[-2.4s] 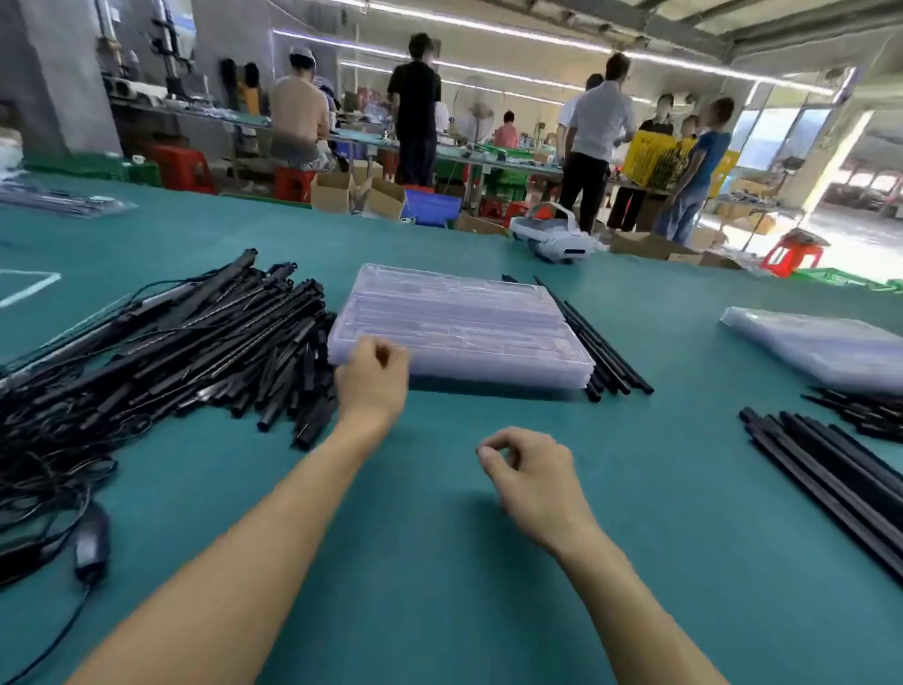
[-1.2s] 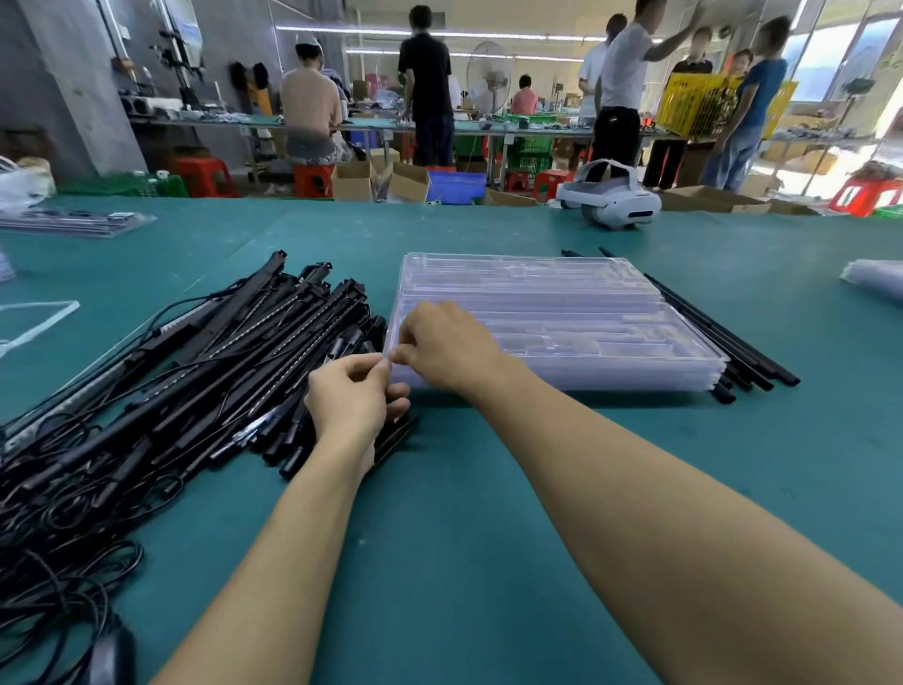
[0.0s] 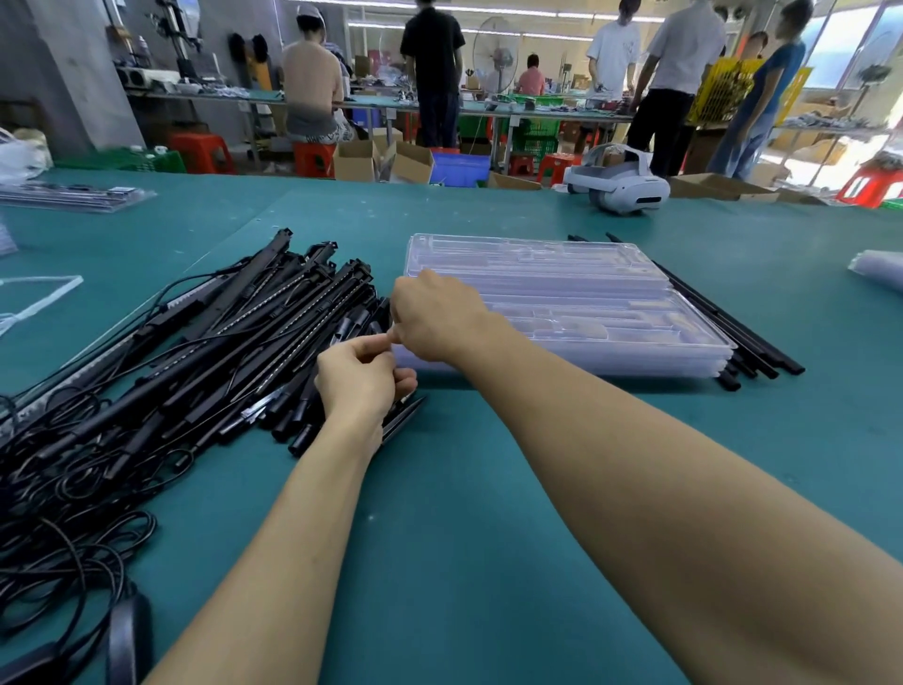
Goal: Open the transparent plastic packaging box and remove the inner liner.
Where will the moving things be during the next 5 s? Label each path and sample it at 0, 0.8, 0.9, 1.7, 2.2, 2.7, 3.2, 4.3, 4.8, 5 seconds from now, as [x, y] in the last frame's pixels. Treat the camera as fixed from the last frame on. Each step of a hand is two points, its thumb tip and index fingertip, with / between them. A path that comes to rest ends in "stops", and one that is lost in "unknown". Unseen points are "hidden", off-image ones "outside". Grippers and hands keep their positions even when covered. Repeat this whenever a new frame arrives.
left hand: [382, 361]/[396, 341] [392, 338]/[399, 346] [398, 338]/[397, 347] [393, 343]/[387, 344] [394, 342]/[392, 341] [395, 345]/[393, 333] [404, 333]/[395, 333] [393, 342]/[393, 334] [392, 327]/[389, 326] [399, 334]/[398, 334]
right hand: [393, 321]/[403, 317] [406, 315]/[424, 329] [409, 316]/[425, 328] [415, 332]/[399, 337] [424, 254]/[427, 264] [410, 328]/[409, 329] [404, 323]/[409, 326] [404, 317]/[423, 328] [406, 311]/[419, 323] [412, 313]/[424, 322]

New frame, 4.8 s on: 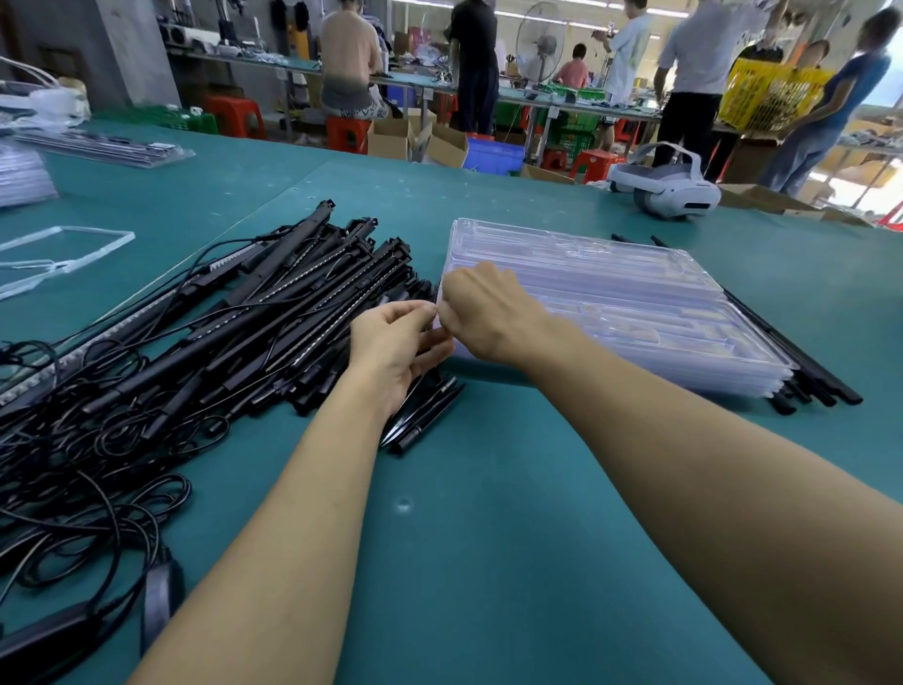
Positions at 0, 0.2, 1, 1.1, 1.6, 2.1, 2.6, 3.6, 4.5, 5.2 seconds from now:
clear plastic clamshell tray: [595, 291] [595, 291] [600, 289] [602, 289] [613, 287] [637, 164] [684, 224] [665, 211] [746, 330] [813, 627]
left hand: [435, 312]/[432, 310] [440, 320]/[440, 319] [448, 311]/[471, 324] [448, 315]/[462, 337] [477, 268]/[451, 275] [461, 279]/[449, 273] [462, 297]/[440, 292] [563, 289]/[497, 268] [444, 277]/[458, 272] [486, 415]/[451, 332]
right hand: [451, 297]/[466, 311] [458, 299]/[472, 310] [455, 289]/[440, 259] [460, 298]/[433, 266] [499, 256]/[512, 262] [594, 127]/[605, 144] [556, 288]/[559, 281] [597, 218]/[606, 218] [544, 362]/[578, 374] [618, 532]/[626, 537]

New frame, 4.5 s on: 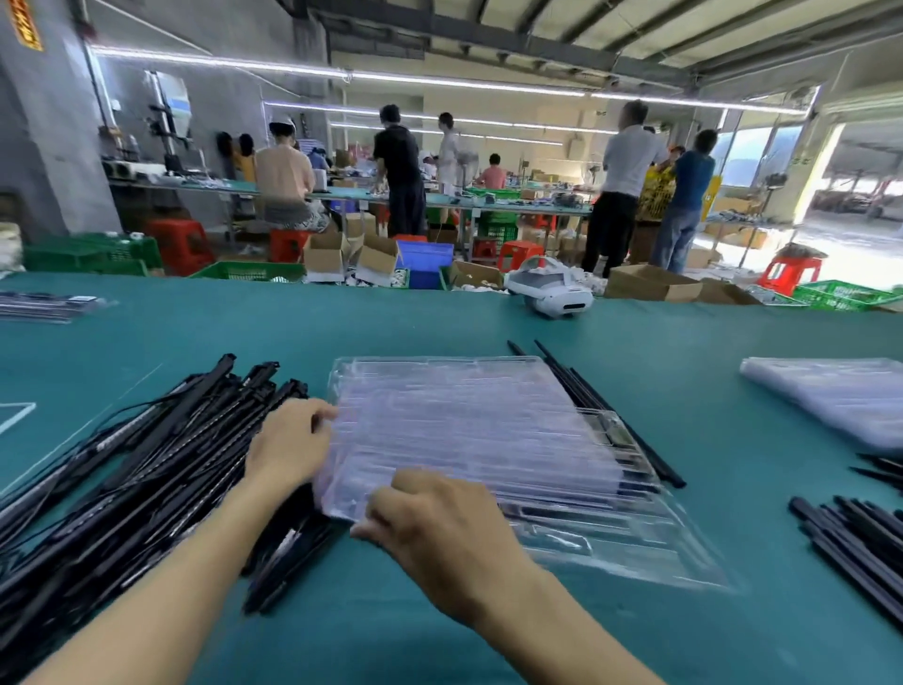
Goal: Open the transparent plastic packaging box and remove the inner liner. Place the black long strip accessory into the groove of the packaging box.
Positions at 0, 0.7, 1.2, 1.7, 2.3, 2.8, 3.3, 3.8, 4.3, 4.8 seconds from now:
clear plastic clamshell tray: [515, 473] outside [516, 637] [521, 637] [514, 665] [527, 644] [524, 661] stops
long black rod: hidden hidden [607, 419] [609, 421] [574, 583] [532, 655] [525, 656] [520, 658] [519, 660] [513, 666]
left hand: [323, 424]/[338, 416] [354, 555]/[319, 482] [405, 592]/[383, 549] [409, 597]/[376, 534] [365, 568]/[350, 557] [375, 618]/[348, 552] [376, 614]/[347, 561] [361, 587]/[324, 573] [247, 540]/[227, 536] [247, 513]/[235, 518]
right hand: [348, 531]/[388, 530] outside/[415, 678] [621, 504]/[619, 491] [663, 479]/[649, 463] [454, 536]/[423, 533] [449, 656]/[438, 625] [472, 649]/[449, 645] [465, 644]/[439, 641] [460, 652]/[439, 650] [464, 647]/[445, 623]

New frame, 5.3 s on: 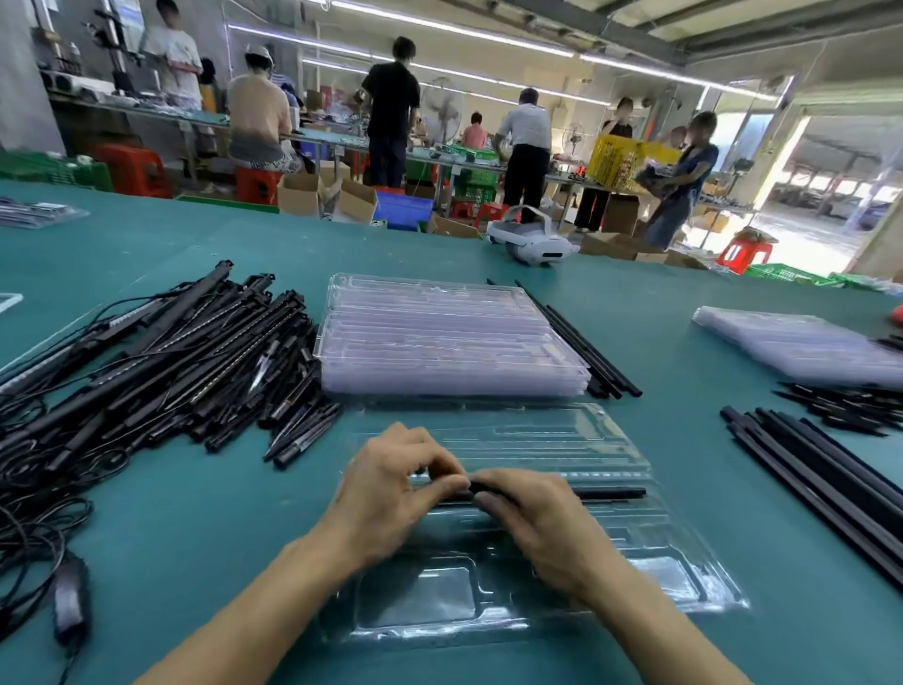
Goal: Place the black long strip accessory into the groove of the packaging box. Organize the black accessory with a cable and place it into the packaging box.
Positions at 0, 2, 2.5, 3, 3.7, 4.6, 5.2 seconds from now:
short black pointed stake: [473, 487] hidden hidden [541, 551] stops
black folding LED lamp with cable: hidden hidden hidden hidden [634, 355] [406, 432] [453, 322]

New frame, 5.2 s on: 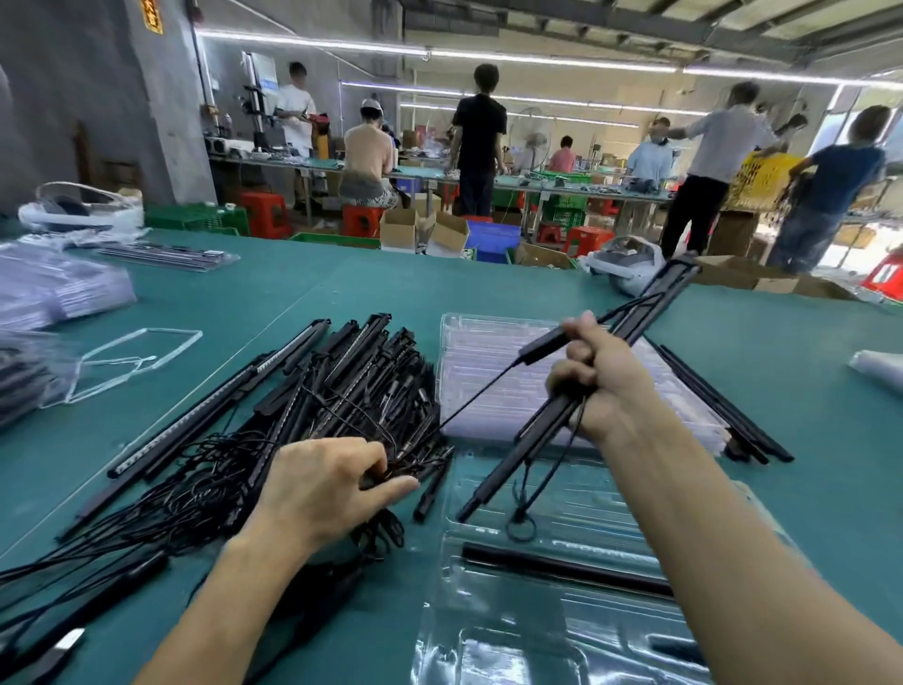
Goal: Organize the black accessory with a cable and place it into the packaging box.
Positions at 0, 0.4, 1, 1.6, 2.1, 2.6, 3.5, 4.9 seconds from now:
black folding LED lamp with cable: [586, 381] [613, 373] [444, 468] [433, 423] [513, 381] [571, 378] [425, 428] [607, 351]
left hand: [420, 480]/[369, 482] [394, 482]/[360, 477] [404, 483]/[374, 468] [338, 475]/[358, 477] [416, 510]/[377, 510] [386, 462]/[344, 491] [381, 457]/[343, 495] [321, 530]/[307, 487]
right hand: [576, 313]/[564, 326] [567, 320]/[573, 351] [408, 500]/[408, 492] [392, 457]/[420, 462] [476, 335]/[477, 345] [527, 327]/[529, 346] [407, 459]/[421, 457] [559, 323]/[569, 333]

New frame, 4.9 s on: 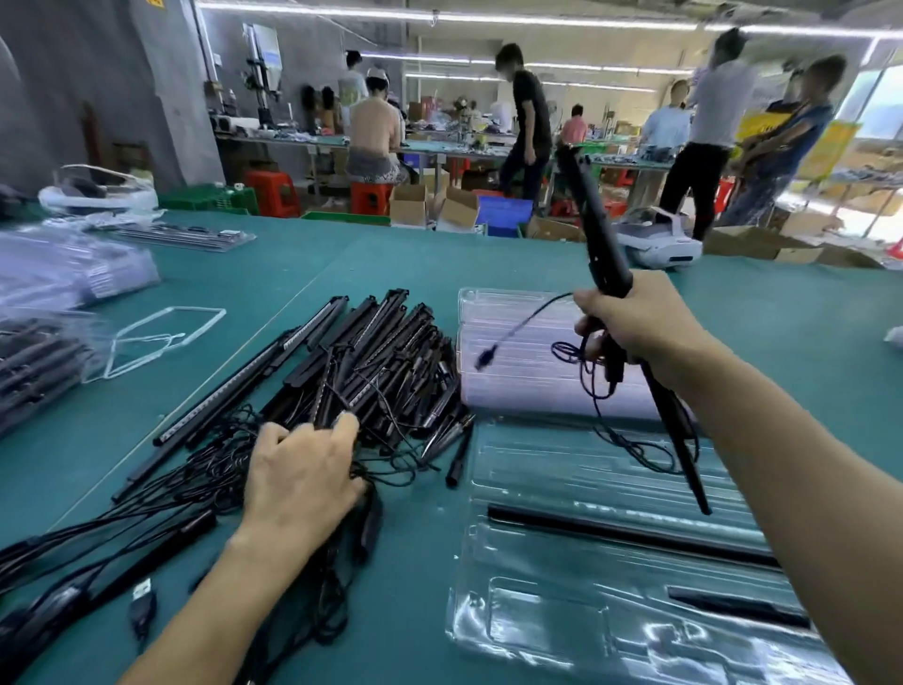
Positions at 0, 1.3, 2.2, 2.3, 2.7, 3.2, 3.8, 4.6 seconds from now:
black folding LED lamp with cable: [628, 318] [771, 425] [638, 485] [628, 465] [587, 495] [594, 480] [572, 467] [579, 457]
left hand: [353, 492]/[339, 452] [525, 379]/[524, 376] [537, 403]/[499, 474] [541, 396]/[543, 458] [604, 489]/[594, 448] [610, 499]/[583, 446] [573, 474]/[534, 417] [581, 470]/[538, 412]
right hand: [580, 292]/[590, 301] [717, 342]/[732, 353] [675, 442]/[666, 440] [672, 445]/[672, 438] [625, 449]/[613, 445] [632, 420]/[643, 446] [721, 415]/[703, 426] [631, 424]/[621, 448]

